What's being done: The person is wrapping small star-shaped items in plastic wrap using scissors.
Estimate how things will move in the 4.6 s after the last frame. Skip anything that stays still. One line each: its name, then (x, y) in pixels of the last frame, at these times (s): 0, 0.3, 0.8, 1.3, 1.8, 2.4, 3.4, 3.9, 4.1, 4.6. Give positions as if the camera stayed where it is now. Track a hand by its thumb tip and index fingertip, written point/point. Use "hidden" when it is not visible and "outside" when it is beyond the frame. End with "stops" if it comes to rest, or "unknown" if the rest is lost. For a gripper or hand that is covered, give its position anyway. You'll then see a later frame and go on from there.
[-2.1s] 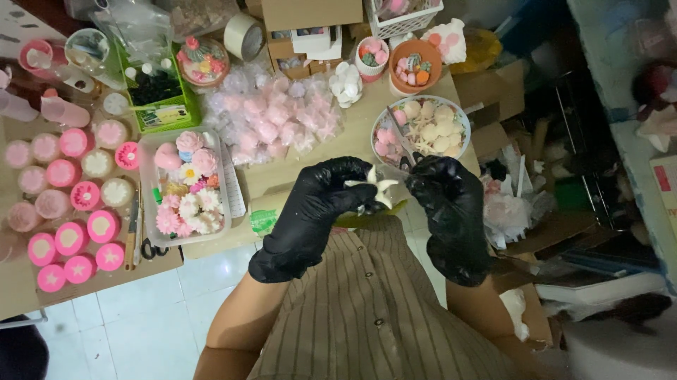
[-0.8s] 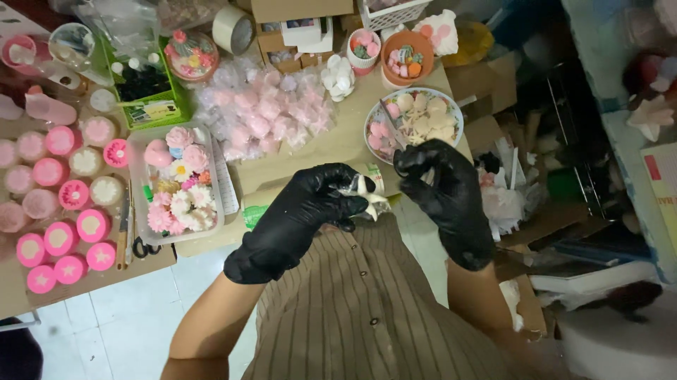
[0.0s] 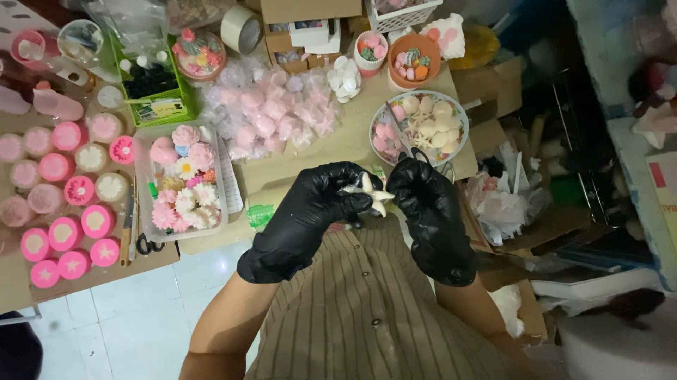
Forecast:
cream starfish-shaped piece: (372, 195) (377, 190) (380, 206) (373, 197) (372, 184) (361, 180) (362, 186) (369, 187) (371, 182) (365, 188)
left hand: (364, 199)/(369, 183) (371, 199)/(373, 185) (371, 205)/(375, 179) (376, 218)/(376, 168) (379, 198)/(368, 152) (366, 196)/(359, 175) (367, 200)/(361, 179) (373, 202)/(370, 180) (372, 200)/(366, 174) (364, 197)/(369, 163)
right hand: (404, 186)/(400, 180) (391, 194)/(387, 175) (386, 197)/(388, 192) (402, 200)/(401, 187) (389, 200)/(410, 168) (415, 175)/(421, 162) (391, 184)/(389, 168) (396, 172)/(393, 162) (387, 175)/(382, 163) (385, 182)/(360, 177)

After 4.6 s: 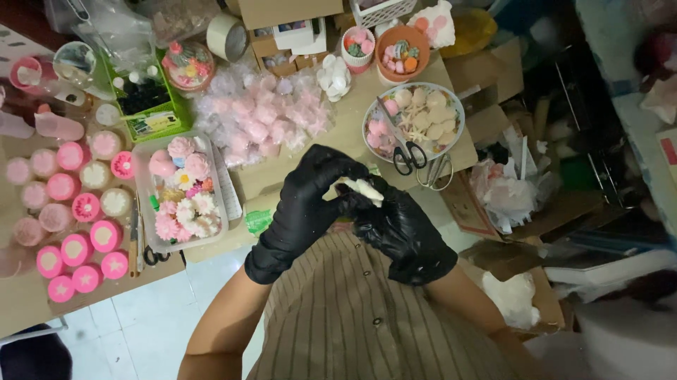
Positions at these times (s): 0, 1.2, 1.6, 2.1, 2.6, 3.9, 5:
cream starfish-shaped piece: (358, 189) (372, 182) (374, 162) (422, 150) (428, 105) hidden hidden
roll of plastic wrap with green print: (320, 205) (320, 205) (320, 205) (320, 205) (320, 205) (304, 193) (301, 189)
left hand: (357, 198)/(358, 164) (378, 196)/(374, 140) (377, 179)/(361, 129) (301, 179)/(290, 164) (241, 206)/(239, 198) (252, 208)/(237, 199) (315, 173)/(312, 172)
right hand: (379, 181)/(354, 177) (388, 191)/(384, 175) (388, 183)/(384, 172) (424, 163)/(422, 158) (432, 103)/(436, 102) (352, 170)/(362, 152) (321, 177)/(318, 171)

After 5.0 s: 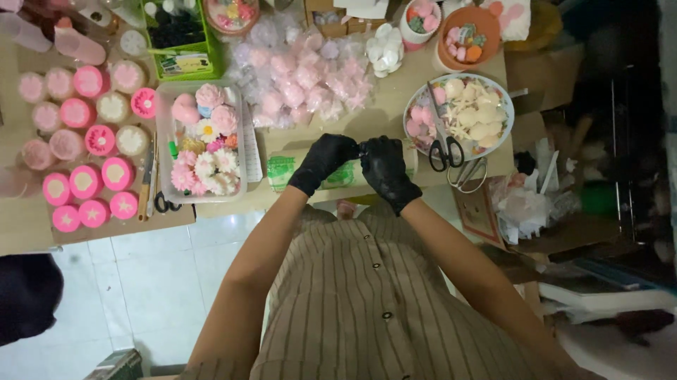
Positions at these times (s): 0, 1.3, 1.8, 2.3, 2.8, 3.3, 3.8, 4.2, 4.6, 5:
cream shell-shaped piece: hidden hidden (495, 101) (423, 120) (353, 139) stops
roll of plastic wrap with green print: (342, 166) (389, 146) (378, 144) (364, 148) stops
left hand: (357, 152)/(355, 149) (361, 150)/(365, 146) (364, 133)/(365, 134) (362, 125)/(361, 124) (358, 115)/(358, 114) (348, 127)/(350, 125) (342, 121)/(347, 111) (358, 142)/(360, 131) stops
right hand: (364, 156)/(362, 150) (486, 114)/(508, 109) (478, 104)/(491, 102) (360, 140)/(356, 133) (355, 152)/(355, 125) (351, 154)/(358, 128) (353, 152)/(357, 130) (354, 148)/(357, 132) (391, 137)/(401, 125) (439, 145)/(455, 142)

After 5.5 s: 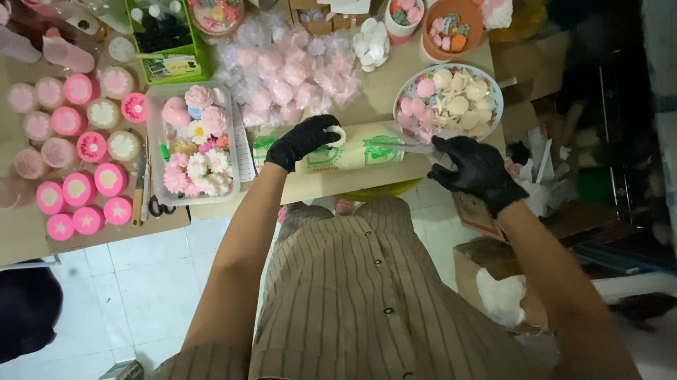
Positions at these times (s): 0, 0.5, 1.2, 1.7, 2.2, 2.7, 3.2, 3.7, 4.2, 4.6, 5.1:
cream shell-shaped piece: (335, 135) (333, 133) (329, 127) (324, 121) (336, 120) (352, 112) (361, 81) (399, 93) (416, 111) (424, 137) (435, 177)
black-handled scissors: (423, 149) (395, 150) (389, 150) (371, 157) (351, 160) (351, 158) (451, 127) (456, 118) (519, 158) stops
left hand: (339, 139)/(337, 127) (336, 136)/(335, 123) (331, 130)/(331, 118) (325, 122)/(325, 113) (335, 120)/(337, 111) (351, 108)/(353, 100) (346, 78)/(357, 76) (380, 92)/(392, 93) (397, 110)/(408, 106) (408, 131)/(424, 132) (427, 165)/(440, 163)
right hand: (435, 168)/(442, 138) (418, 163)/(409, 142) (405, 173)/(398, 142) (390, 177)/(380, 150) (359, 185)/(362, 152) (352, 176)/(357, 149) (438, 148)/(450, 143) (438, 147)/(449, 144) (427, 141)/(434, 130) (430, 157)/(449, 114) (442, 169)/(464, 155)

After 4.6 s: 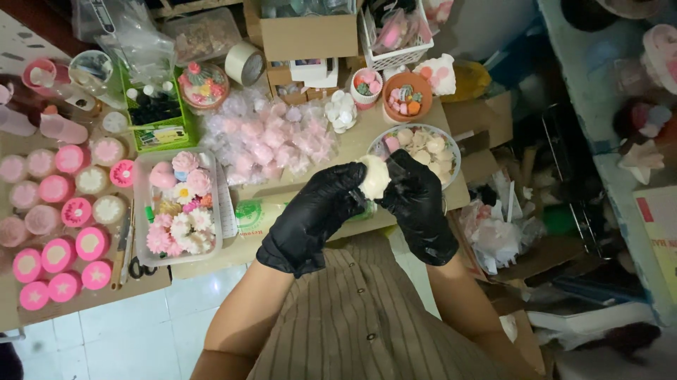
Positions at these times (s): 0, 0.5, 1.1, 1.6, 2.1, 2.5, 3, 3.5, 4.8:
cream shell-shaped piece: (372, 176) (379, 207) (380, 241) (374, 222) (365, 205) (369, 207) (374, 194) (380, 210) (374, 230)
left hand: (355, 171)/(371, 172) (367, 196)/(383, 195) (372, 231)/(378, 217) (366, 223)/(372, 212) (363, 214)/(362, 196) (370, 218)/(366, 199) (377, 203)/(377, 188) (376, 225)/(385, 185) (368, 247)/(376, 221)
right hand: (381, 193)/(393, 157) (384, 200)/(401, 188) (395, 244)/(428, 229) (448, 194)/(444, 181) (392, 209)/(398, 196) (413, 200)/(418, 190) (381, 184)/(380, 179) (379, 211)/(354, 195) (406, 243)/(399, 220)

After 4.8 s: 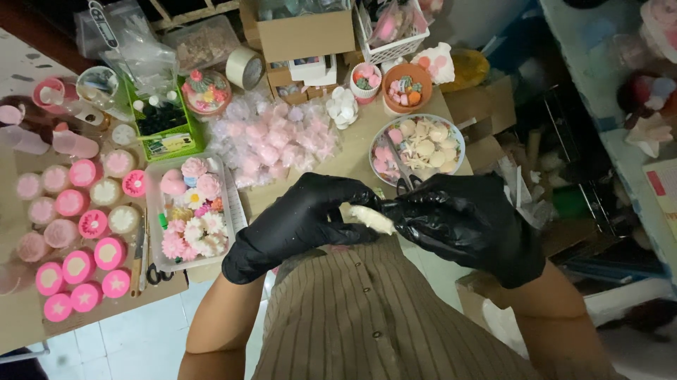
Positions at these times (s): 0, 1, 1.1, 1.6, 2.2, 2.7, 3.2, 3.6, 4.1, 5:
cream shell-shaped piece: (371, 218) (381, 191) (389, 180) (378, 176) (378, 187) (371, 186) (375, 184) (377, 185) (370, 179) (351, 186)
left hand: (366, 236)/(373, 210) (379, 210)/(379, 158) (383, 201)/(375, 147) (376, 194)/(369, 162) (371, 203)/(373, 172) (369, 203)/(373, 170) (375, 197)/(379, 168) (368, 197)/(384, 162) (370, 192)/(378, 158) (351, 192)/(348, 184)
right hand: (405, 229)/(395, 207) (398, 214)/(400, 194) (399, 204)/(402, 190) (397, 205)/(422, 175) (419, 165)/(408, 152) (400, 180)/(403, 164) (395, 162)/(388, 159) (378, 187)/(368, 168) (370, 178)/(354, 175) (365, 197)/(360, 186)

